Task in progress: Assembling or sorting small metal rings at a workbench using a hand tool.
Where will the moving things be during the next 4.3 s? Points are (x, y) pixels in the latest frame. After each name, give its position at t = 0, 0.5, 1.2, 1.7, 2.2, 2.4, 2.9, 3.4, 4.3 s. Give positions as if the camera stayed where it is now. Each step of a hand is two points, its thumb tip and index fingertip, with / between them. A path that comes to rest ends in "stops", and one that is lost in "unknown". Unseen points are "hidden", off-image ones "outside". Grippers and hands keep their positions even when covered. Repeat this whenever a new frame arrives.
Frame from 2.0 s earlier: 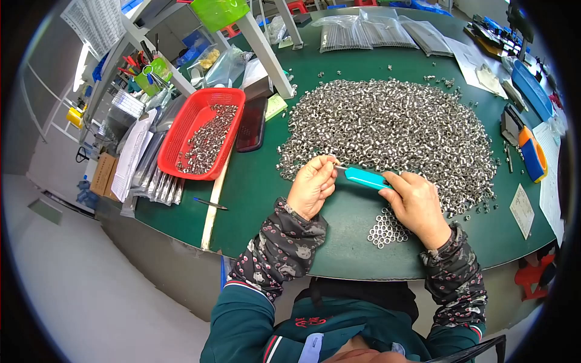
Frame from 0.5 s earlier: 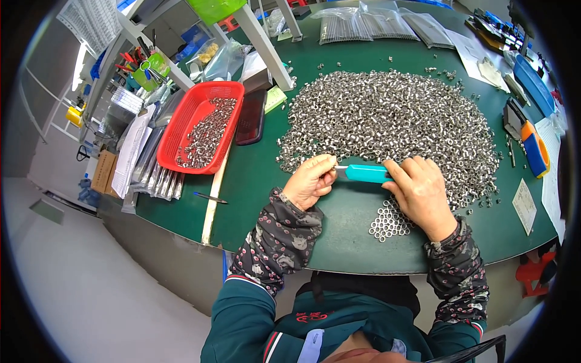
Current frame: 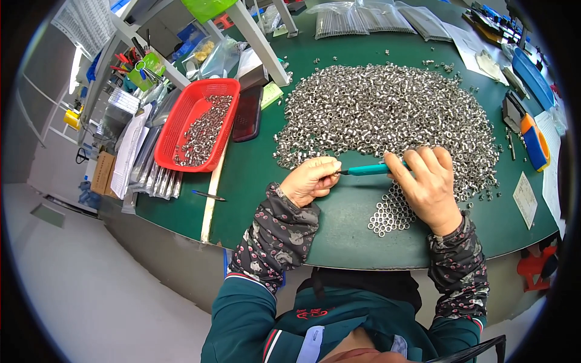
teal utility knife: (371, 170) (376, 160) (374, 163) (369, 165) (370, 160) (372, 157) (371, 161) (367, 167) (366, 166)
small metal ring: (339, 172) (335, 153) stops
left hand: (337, 164)/(333, 176) (323, 147)/(331, 155) (326, 150)/(333, 149) (326, 150)/(330, 150) (327, 150)/(333, 153) (324, 148)/(331, 153) (326, 149)/(331, 151) (328, 151)/(330, 153) (326, 150)/(322, 153)
right hand: (397, 173)/(394, 157) (396, 172)/(399, 153) (392, 175)/(397, 159) (386, 178)/(390, 167) (386, 175)/(392, 159) (389, 173)/(396, 157) (387, 176)/(392, 162) (384, 180)/(390, 169) (384, 178)/(388, 173)

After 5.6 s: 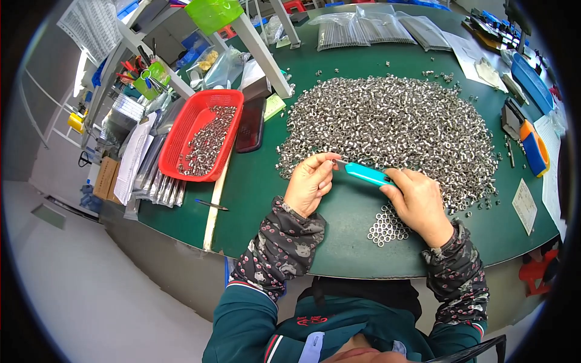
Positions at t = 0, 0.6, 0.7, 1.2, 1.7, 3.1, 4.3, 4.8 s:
teal utility knife: (368, 174) (382, 149) (381, 151) (379, 156) (373, 169) stops
small metal ring: hidden hidden hidden (361, 185) (334, 159) (334, 160) (329, 157) (335, 160)
left hand: (329, 162)/(335, 157) (365, 216)/(369, 204) (369, 217)/(373, 206) (357, 186)/(357, 181) (325, 160)/(330, 159) (325, 160)/(327, 162) (321, 156)/(332, 159) (327, 162)/(333, 155)
right hand: (385, 188)/(390, 175) (399, 166)/(405, 153) (397, 168)/(403, 155) (395, 172)/(401, 159) (389, 182)/(394, 169) stops

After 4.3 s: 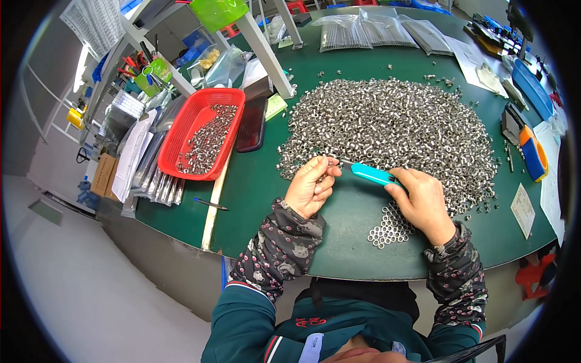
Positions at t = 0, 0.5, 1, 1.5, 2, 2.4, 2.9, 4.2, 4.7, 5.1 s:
small metal ring: (330, 159) (337, 162) (337, 164) (338, 167) (336, 169) (335, 171) (335, 174) (339, 171) (336, 166) (335, 168)
left hand: (322, 158)/(333, 161) (329, 164)/(335, 157) (331, 164)/(336, 158) (332, 164)/(337, 163) (331, 163)/(336, 165) (329, 162)/(334, 169) (329, 164)/(333, 175) (334, 168)/(338, 176) (330, 168)/(334, 162) (329, 166)/(333, 163)
right hand: (388, 188)/(394, 175) (388, 188)/(393, 176) (386, 189)/(391, 178) (385, 192)/(389, 182) (384, 192)/(390, 179) (385, 193)/(390, 177) (386, 194)/(390, 178) (398, 186)/(399, 167) (385, 191)/(388, 183) (383, 193)/(385, 184)

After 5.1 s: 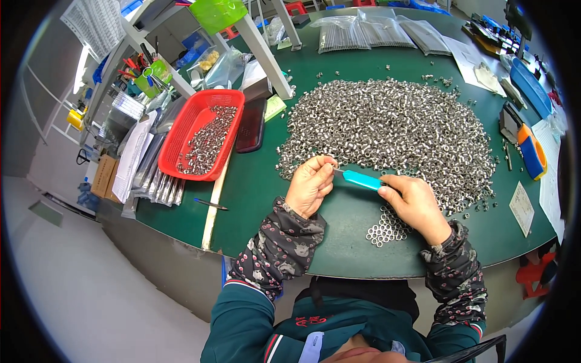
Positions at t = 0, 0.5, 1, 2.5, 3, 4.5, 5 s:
teal utility knife: (365, 181) (367, 179) (375, 171) (369, 179) stops
right hand: (381, 192)/(383, 183) (382, 190)/(388, 178) (391, 187)/(398, 170) (384, 191)/(393, 184) (383, 191)/(390, 191) (381, 193)/(391, 186) (382, 192)/(392, 182)

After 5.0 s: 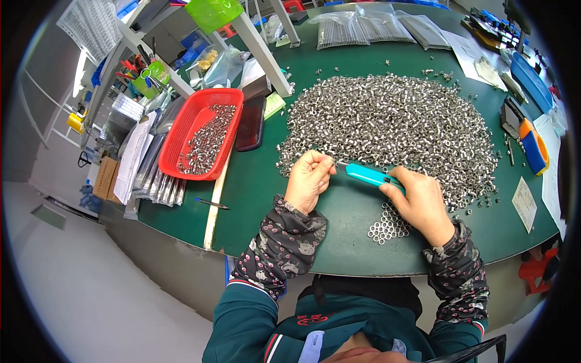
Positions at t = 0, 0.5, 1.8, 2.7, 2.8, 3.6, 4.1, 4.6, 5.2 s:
teal utility knife: (369, 174) (375, 164) hidden (371, 171) (371, 172) (368, 176) (368, 176) (368, 178) (373, 180)
small metal ring: hidden hidden hidden (335, 157) (334, 157) (335, 162) (335, 163) (334, 166) (340, 181)
left hand: (327, 159)/(327, 161) (327, 159)/(327, 161) (379, 208)/(382, 198) (327, 156)/(333, 155) (327, 156)/(333, 155) (328, 156)/(335, 160) (328, 157)/(334, 163) (329, 157)/(334, 166) (339, 171)/(335, 182)
right hand: (384, 188)/(394, 178) (389, 180)/(402, 169) unknown

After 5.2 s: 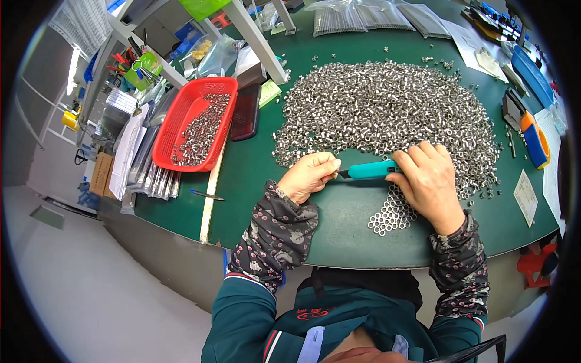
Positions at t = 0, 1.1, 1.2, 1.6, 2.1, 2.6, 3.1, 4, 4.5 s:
teal utility knife: (372, 170) (369, 163) (368, 163) (365, 166) (367, 164) (368, 164) (376, 157) (386, 138) (375, 157)
small metal ring: (338, 171) (328, 147) (329, 147) (332, 150) (331, 154) (332, 156) (328, 149) hidden hidden
left hand: (337, 161)/(333, 172) (322, 146)/(326, 144) (321, 146)/(325, 144) (324, 150)/(329, 146) (324, 151)/(330, 150) (325, 152)/(331, 152) (319, 145)/(328, 151) (358, 185)/(352, 178) (320, 146)/(328, 147)
right hand: (393, 177)/(401, 162) (388, 173)/(399, 166) (386, 175)/(396, 169) (381, 177)/(392, 176) (384, 175)/(397, 168) (386, 175)/(401, 164) (397, 169)/(410, 156) (405, 155)/(419, 145) (394, 169)/(409, 161)

